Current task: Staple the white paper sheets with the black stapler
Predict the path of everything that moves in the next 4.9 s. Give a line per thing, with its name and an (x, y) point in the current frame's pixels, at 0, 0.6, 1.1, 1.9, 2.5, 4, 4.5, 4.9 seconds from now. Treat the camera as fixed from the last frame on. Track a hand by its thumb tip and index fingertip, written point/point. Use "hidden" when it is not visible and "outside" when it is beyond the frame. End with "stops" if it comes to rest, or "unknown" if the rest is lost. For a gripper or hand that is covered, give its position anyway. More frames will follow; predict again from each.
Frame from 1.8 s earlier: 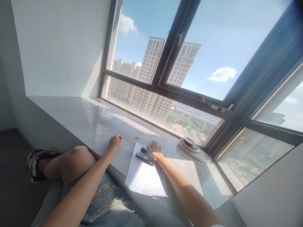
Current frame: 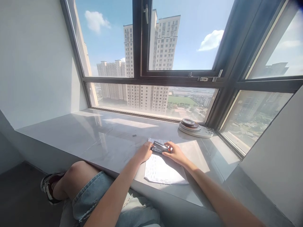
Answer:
left hand: (149, 150)/(154, 146) (148, 149)/(153, 146) (147, 150)/(153, 146) (145, 146)/(150, 146) (147, 145)/(152, 146) (145, 143)/(148, 144) (142, 140)/(144, 144) (142, 140)/(145, 143)
right hand: (164, 152)/(164, 146) (165, 150)/(164, 143) (166, 148)/(165, 145) (170, 148)/(164, 146) stops

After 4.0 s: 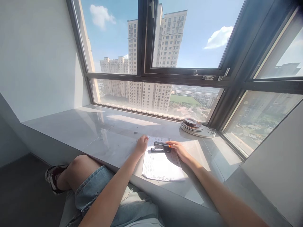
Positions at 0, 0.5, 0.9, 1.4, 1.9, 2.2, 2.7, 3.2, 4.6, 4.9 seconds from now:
black stapler: (161, 147) (161, 147) (161, 147) (160, 147) (163, 142) (165, 139) (162, 140) (160, 141) stops
left hand: (146, 141)/(149, 141) (143, 137)/(145, 141) (143, 137)/(145, 141) (143, 137)/(146, 141) (145, 137)/(146, 140) (150, 141)/(151, 143) (153, 145)/(153, 146) (152, 146)/(155, 146) (153, 138)/(154, 146) (152, 138)/(153, 144)

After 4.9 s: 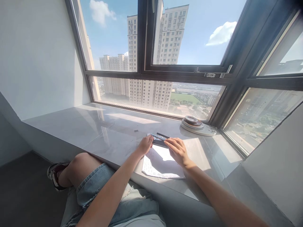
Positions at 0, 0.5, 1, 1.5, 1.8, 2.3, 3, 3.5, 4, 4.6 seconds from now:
black stapler: (160, 139) (164, 138) (162, 144) stops
left hand: (153, 136)/(154, 142) (151, 135)/(151, 140) (155, 139)/(154, 141) (159, 145)/(158, 147) (160, 146)/(159, 148) (159, 145)/(163, 142) (158, 149)/(164, 140) stops
right hand: (170, 144)/(163, 142) (172, 140)/(170, 138) (164, 148)/(166, 144) (163, 147)/(162, 141) (163, 147)/(160, 146) (167, 144)/(163, 142) (164, 147)/(160, 144) (163, 149)/(160, 145) (166, 145)/(164, 144) (165, 146)/(163, 148)

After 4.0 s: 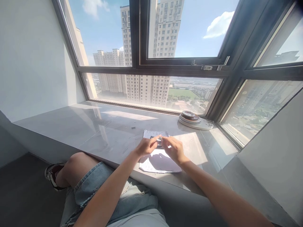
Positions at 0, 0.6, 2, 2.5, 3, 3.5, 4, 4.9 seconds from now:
left hand: (155, 144)/(161, 136) (155, 145)/(161, 136) (156, 146)/(161, 135) (156, 145)/(161, 135) (156, 145)/(161, 135) (152, 136)/(155, 136) (151, 136)/(155, 139) (151, 137)/(152, 142)
right hand: (163, 141)/(161, 140) (162, 142)/(160, 144) (161, 143)/(161, 146) (161, 143)/(160, 146) (162, 143)/(160, 146) (171, 136)/(170, 137) (168, 137)/(168, 139) (177, 136)/(177, 132)

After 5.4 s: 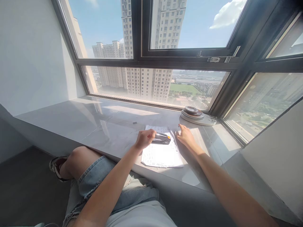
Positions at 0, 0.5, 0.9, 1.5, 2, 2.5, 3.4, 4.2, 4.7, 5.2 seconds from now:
small strip of staples: (135, 122) (135, 122) (135, 122) (135, 122) (136, 123) (138, 124) (137, 128) (138, 126) (138, 123) (140, 130)
left hand: (154, 132)/(155, 137) (152, 133)/(156, 135) (153, 130)/(155, 135) (131, 125)/(133, 123) (135, 129)/(137, 124) (137, 128)/(140, 123) (136, 130)/(140, 126) (136, 127)/(141, 124) (136, 125)/(141, 125) (143, 127)/(142, 128)
right hand: (179, 134)/(178, 125) (178, 134)/(175, 129) (175, 130)/(171, 127) (162, 140)/(159, 132) (162, 139)/(160, 133) stops

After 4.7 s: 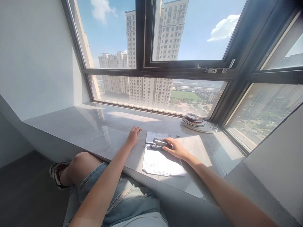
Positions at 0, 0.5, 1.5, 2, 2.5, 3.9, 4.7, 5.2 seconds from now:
black stapler: (160, 144) (159, 144) (160, 144) (160, 144) (160, 144) (160, 144) (169, 149) (174, 151)
small strip of staples: (141, 130) (142, 136) (146, 141) (146, 141) (147, 141) hidden hidden hidden
left hand: (138, 131)/(143, 131) (144, 133)/(144, 134) (151, 144)/(151, 143) (150, 145)/(150, 144) (146, 144)/(151, 142) (152, 145)/(156, 140) (146, 141)/(149, 141) (145, 140)/(148, 139)

